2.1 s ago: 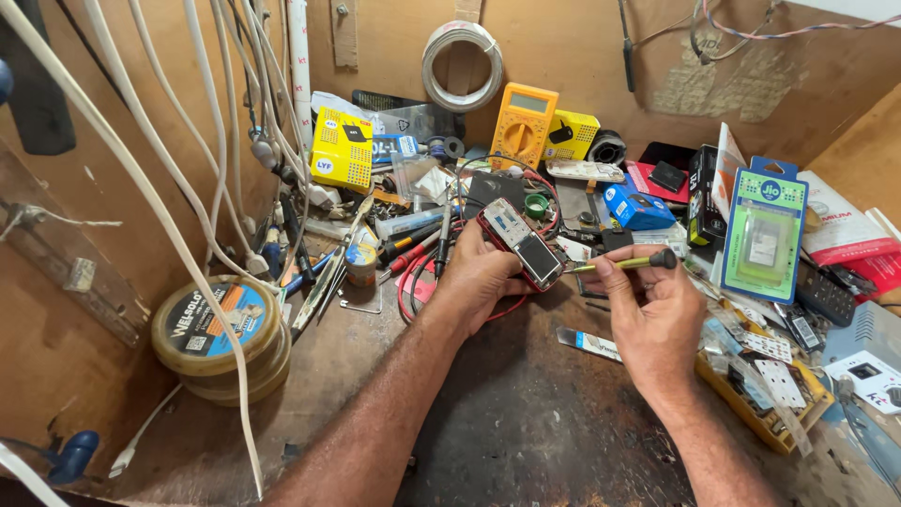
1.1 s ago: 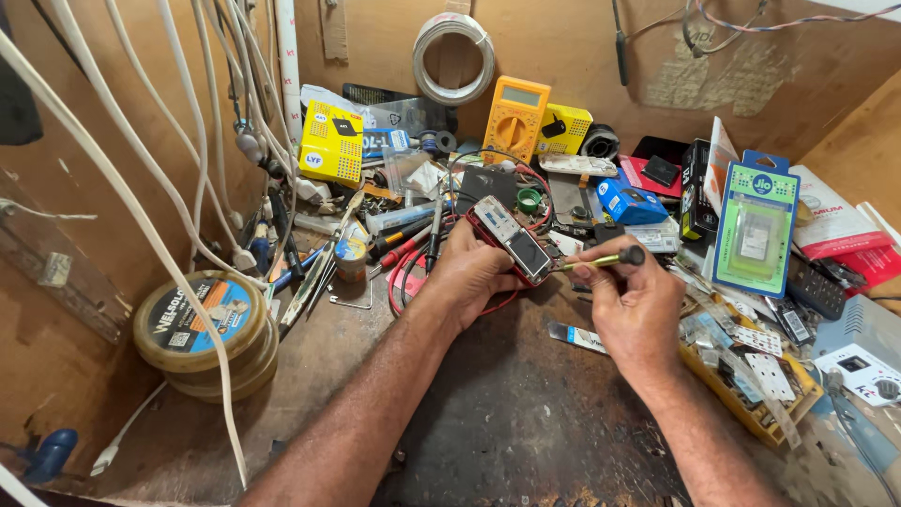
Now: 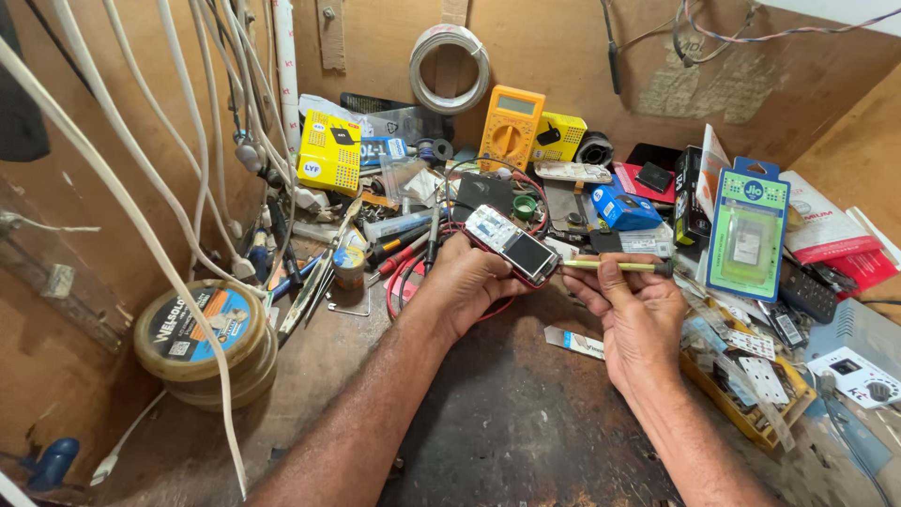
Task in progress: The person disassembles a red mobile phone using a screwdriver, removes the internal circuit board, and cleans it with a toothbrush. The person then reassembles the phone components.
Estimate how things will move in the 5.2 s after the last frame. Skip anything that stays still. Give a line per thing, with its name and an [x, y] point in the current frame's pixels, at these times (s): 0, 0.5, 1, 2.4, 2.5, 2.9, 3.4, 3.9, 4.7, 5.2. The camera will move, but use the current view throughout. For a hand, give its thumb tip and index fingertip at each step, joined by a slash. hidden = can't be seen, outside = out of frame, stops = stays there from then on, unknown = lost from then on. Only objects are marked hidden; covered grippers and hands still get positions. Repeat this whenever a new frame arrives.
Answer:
yellow-green screwdriver: [619, 265] [615, 263] [631, 275] [587, 295] [604, 288] [635, 280] [671, 272] [670, 271] [619, 273] [612, 278]
red phone housing: [507, 251] [505, 249] [513, 252] [531, 258] [539, 256] [558, 252] [597, 247] [597, 265] [589, 237] [589, 237]
phone circuit board with screen: [510, 242] [508, 241] [517, 243] [514, 279] [512, 277] [512, 276] [511, 276] [512, 274] [521, 264] [535, 260]
left hand: [509, 268]/[520, 232] [512, 263]/[522, 229] [502, 228]/[514, 228] [494, 214]/[545, 243] [491, 218]/[544, 236] [473, 216]/[544, 230] [476, 217]/[547, 227] [472, 213]/[548, 230] [526, 220]/[544, 205] [532, 238]/[535, 214]
right hand: [609, 261]/[600, 259] [606, 259]/[593, 257] [654, 248]/[627, 263] [551, 282]/[563, 274] [570, 271]/[575, 275] [602, 265]/[601, 272] [637, 257]/[640, 269] [635, 258]/[641, 256] [587, 264]/[567, 273] [565, 281]/[568, 279]

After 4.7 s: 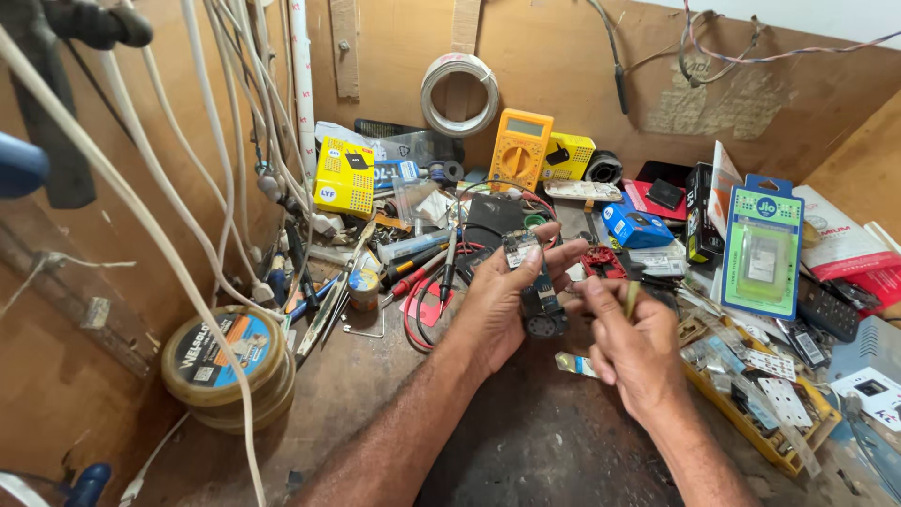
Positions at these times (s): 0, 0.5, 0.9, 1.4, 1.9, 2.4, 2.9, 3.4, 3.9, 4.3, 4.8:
yellow-green screwdriver: [632, 296] [625, 300] [653, 290] [657, 291] [648, 290] [641, 294] [637, 295] [649, 294] [645, 295] [622, 297] [653, 289]
phone circuit board with screen: [534, 286] [547, 282] [561, 277] [571, 287] [566, 300] [567, 298] [567, 300] [568, 300] [568, 307] [558, 280] [577, 289]
left hand: [537, 244]/[555, 227] [544, 260]/[546, 236] [553, 278]/[542, 264] [567, 288]/[571, 278] [566, 295]/[571, 291] [565, 294]/[570, 287] [564, 294]/[570, 289] [564, 295]/[570, 289] [570, 305]/[574, 293] [566, 278]/[546, 267] [539, 268]/[545, 262]
right hand: [599, 287]/[580, 295] [578, 303]/[581, 300] [631, 277]/[613, 292] [623, 283]/[616, 283] [611, 286]/[605, 284] [590, 297]/[600, 274] [592, 296]/[602, 277] [594, 299]/[605, 276] [593, 298]/[599, 271] [582, 301]/[580, 299] [603, 294]/[602, 283]

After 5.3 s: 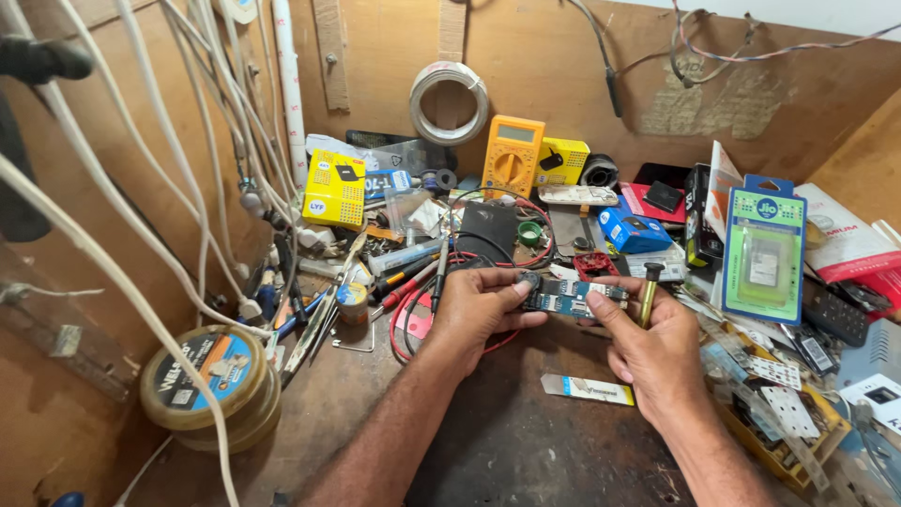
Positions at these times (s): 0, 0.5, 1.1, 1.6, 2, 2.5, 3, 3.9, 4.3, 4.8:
yellow-green screwdriver: [648, 299] [649, 307] [650, 310] [648, 311] [648, 311] [645, 312] [640, 312] [608, 375] [658, 332] [646, 353]
phone circuit board with screen: [569, 296] [571, 301] [571, 303] [572, 302] [570, 299] [568, 300] [566, 300] [547, 281] [553, 308] [554, 313]
flat metal blade with label: [587, 389] [587, 389] [587, 389] [587, 389] [587, 389] [587, 389] [587, 389] [574, 397] [625, 342] [649, 360]
left hand: [524, 284]/[529, 279] [520, 284]/[528, 272] [516, 284]/[529, 277] [523, 286]/[531, 273] [518, 282]/[526, 273] [517, 282]/[525, 272] [516, 283]/[523, 271] [499, 278]/[511, 254] [513, 288]/[530, 262] [523, 292]/[525, 269]
right hand: [596, 301]/[598, 286] [591, 309]/[596, 296] [591, 310]/[595, 297] [593, 309]/[596, 297] [600, 306]/[599, 294] [597, 307]/[597, 294] [595, 312]/[598, 298] [578, 402]/[605, 383] [621, 336]/[646, 321] [736, 350]/[754, 340]

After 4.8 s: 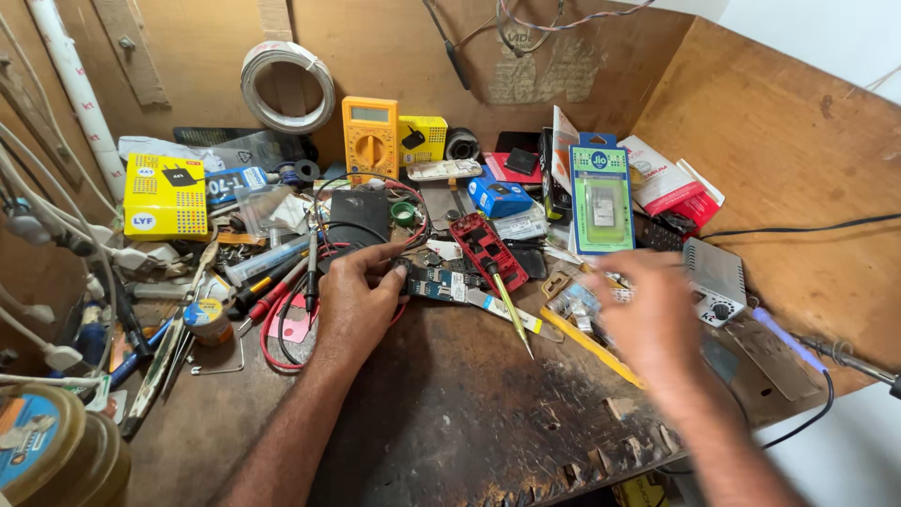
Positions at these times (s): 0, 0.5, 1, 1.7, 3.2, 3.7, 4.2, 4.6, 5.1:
left hand: [400, 268]/[400, 245] [399, 266]/[399, 246] [394, 265]/[398, 242] [393, 267]/[405, 259] [429, 309]/[431, 283] [430, 308]/[430, 282] [427, 297]/[423, 270] [436, 304]/[435, 280] [437, 304]/[437, 279]
right hand: [590, 283]/[602, 271] [692, 298]/[711, 280] [658, 291]/[672, 278] [506, 298]/[525, 283] [481, 297]/[483, 282] [485, 290]/[486, 282] [506, 277]/[508, 267] [486, 285]/[486, 278] [492, 283]/[489, 282]

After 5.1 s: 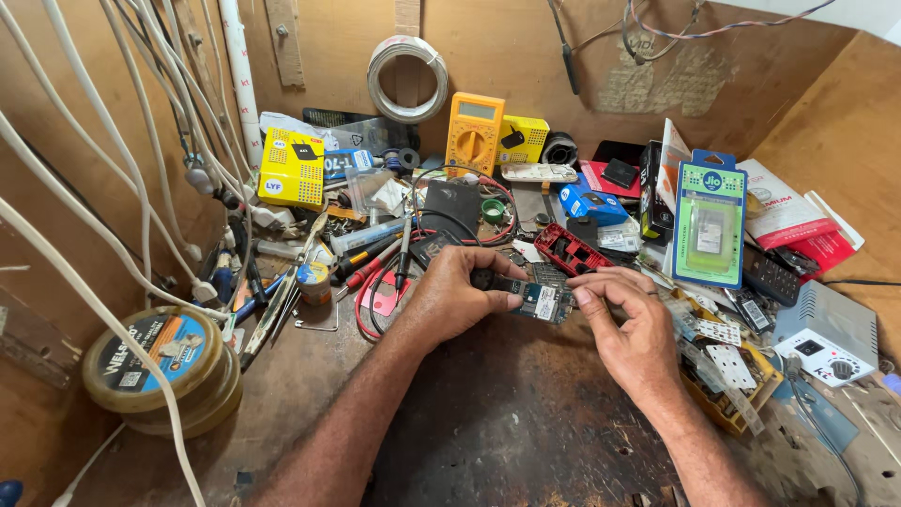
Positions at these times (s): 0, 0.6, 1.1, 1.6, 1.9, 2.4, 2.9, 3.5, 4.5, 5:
phone circuit board with screen: [529, 299] [524, 275] [523, 267] [522, 293] [522, 292] [523, 311] [505, 314] stops
left hand: [519, 304]/[523, 281] [514, 286]/[519, 259] [520, 280]/[514, 265] [526, 295]/[517, 275] [501, 295]/[509, 276] [483, 305]/[487, 293] [426, 254]/[421, 234] [318, 214]/[317, 209] [660, 274]/[657, 266] [662, 258]/[661, 250]
right hand: [578, 294]/[574, 292] [585, 289]/[587, 283] [561, 277]/[558, 265] [546, 289]/[543, 283] [593, 269]/[588, 269] [584, 273]/[584, 272] [561, 281]/[571, 277] [545, 285]/[554, 284] [695, 286]/[704, 262] [652, 276]/[675, 260]

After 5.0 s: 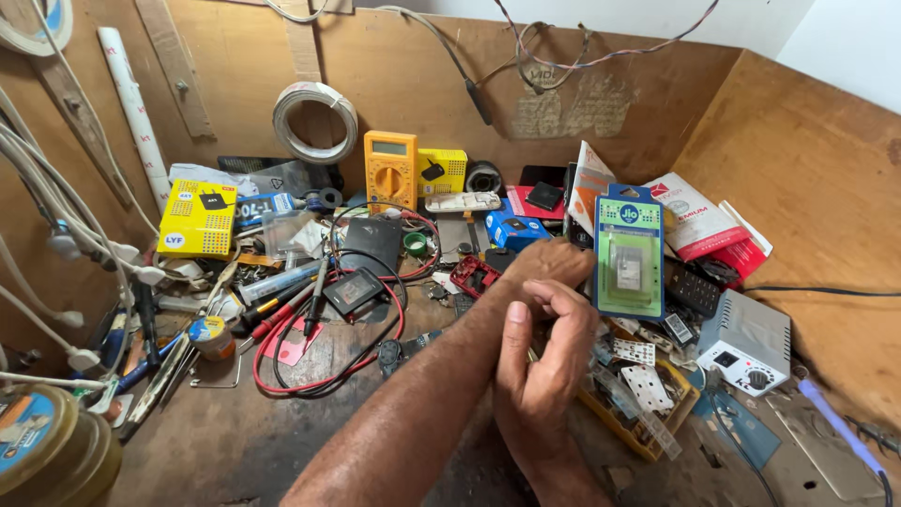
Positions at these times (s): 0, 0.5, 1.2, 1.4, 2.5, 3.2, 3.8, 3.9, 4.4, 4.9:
phone circuit board with screen: [404, 351] [404, 351] [404, 351] [404, 351] [404, 351] [404, 351] [428, 345] [411, 339] [394, 341] [394, 339]
green and white toothbrush: hidden hidden [572, 261] [567, 255] [486, 282] [484, 284] [474, 286] [474, 286] [475, 295] [431, 344]
black tester with red and black leads: [336, 310] [336, 310] [336, 310] [336, 310] [326, 313] [302, 275] [286, 310] stops
left hand: [576, 275]/[577, 267] [565, 266]/[570, 261] [562, 236]/[566, 217] [557, 213]/[557, 194] [392, 343]/[409, 285] [318, 317]/[332, 295] [416, 368]/[412, 332] [404, 358]/[396, 321] [395, 360]/[388, 316] [393, 358]/[383, 330]
right hand: [516, 306]/[535, 288] [502, 307]/[522, 286] [501, 307]/[522, 289] [504, 307]/[524, 287] [483, 310]/[499, 317] [482, 315]/[495, 318] [496, 302]/[495, 308] [493, 306]/[498, 310] [490, 319]/[487, 306] [444, 370]/[444, 340]

